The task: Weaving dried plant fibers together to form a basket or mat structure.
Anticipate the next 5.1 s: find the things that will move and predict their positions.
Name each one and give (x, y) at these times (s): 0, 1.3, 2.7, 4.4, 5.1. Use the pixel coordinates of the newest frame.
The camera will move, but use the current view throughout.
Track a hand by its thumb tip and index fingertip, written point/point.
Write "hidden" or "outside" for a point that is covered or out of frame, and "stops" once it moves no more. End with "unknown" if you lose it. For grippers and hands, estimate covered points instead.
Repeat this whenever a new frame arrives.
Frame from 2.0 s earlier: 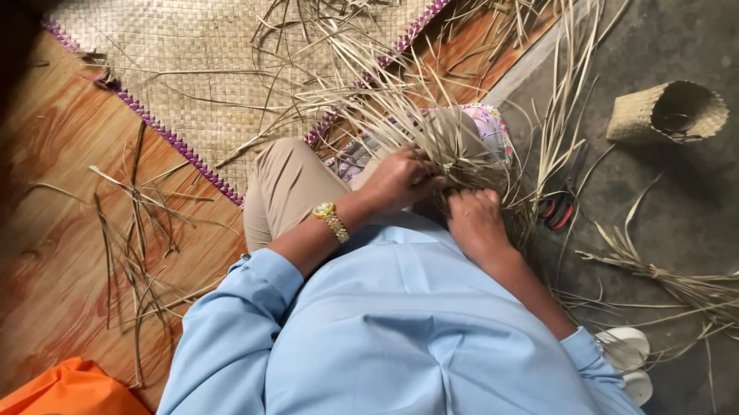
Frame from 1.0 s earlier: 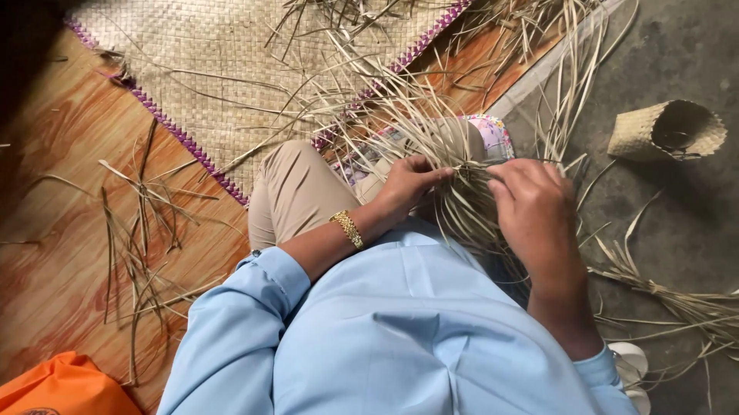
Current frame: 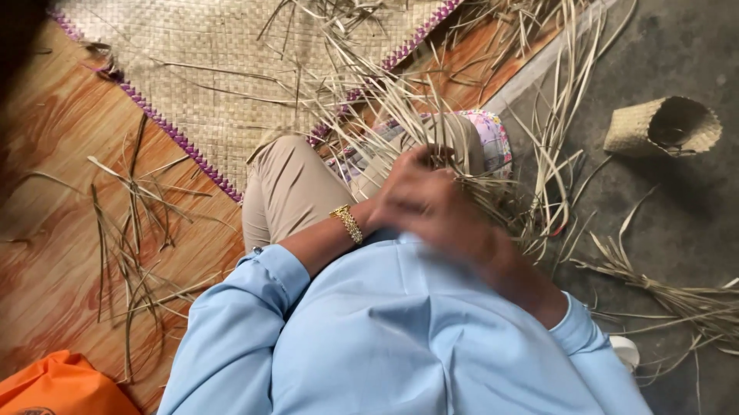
left hand: (455, 172)/(452, 152) (356, 74)/(360, 81) (355, 136)/(359, 137) unknown
right hand: (381, 219)/(386, 218) (462, 179)/(460, 174) (445, 181)/(448, 178) (456, 173)/(454, 167) (460, 180)/(457, 153)

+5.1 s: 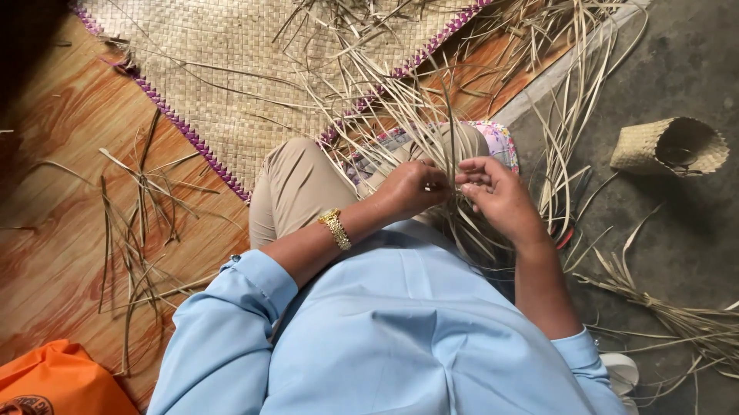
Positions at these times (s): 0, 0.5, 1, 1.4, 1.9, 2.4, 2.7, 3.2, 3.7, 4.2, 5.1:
left hand: (448, 198)/(446, 193) (449, 207)/(442, 206) (441, 187)/(439, 185) (444, 192)/(442, 190) (442, 193)/(439, 191) (447, 201)/(440, 195) (437, 199)/(435, 192) (441, 203)/(439, 197) (438, 200)/(439, 198) (431, 199)/(433, 196) (431, 197)/(435, 194)
right hand: (466, 189)/(463, 163) (462, 209)/(457, 167) (454, 182)/(462, 144) (445, 184)/(450, 167) (445, 183)/(449, 178) (449, 195)/(451, 189) (440, 197)/(441, 184) (457, 198)/(446, 187) (448, 201)/(442, 194) (448, 187)/(446, 188) (440, 187)/(442, 179)

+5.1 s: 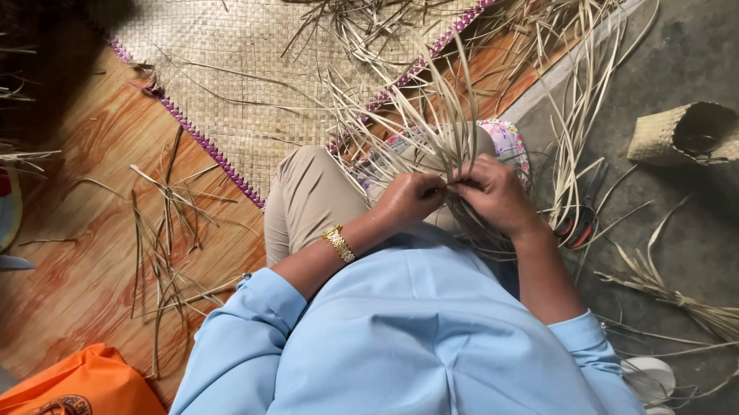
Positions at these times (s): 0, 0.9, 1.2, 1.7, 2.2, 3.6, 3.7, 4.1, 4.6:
right hand: (450, 188)/(452, 180) (449, 193)/(451, 186) (454, 198)/(456, 193) (451, 192)/(454, 178) (453, 183)/(450, 181) (459, 201)/(455, 193) (460, 198)/(456, 188) (458, 193)/(454, 183) (449, 186)/(454, 179)

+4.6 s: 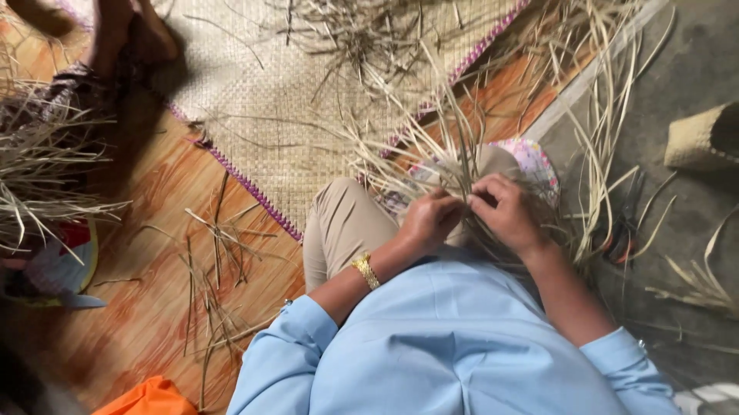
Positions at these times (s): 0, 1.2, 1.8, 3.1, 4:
partly woven bunch of dried fiber strips: (466, 196) (479, 196) (476, 183) (473, 189) (476, 184)
left hand: (460, 213)/(463, 212) (478, 211)/(472, 218) (470, 197)/(469, 190) (463, 198)/(463, 191) (470, 201)/(468, 192)
right hand: (468, 200)/(472, 194) (483, 231)/(481, 222) (487, 213)/(486, 195) (477, 206)/(479, 203) (479, 191)/(480, 192)

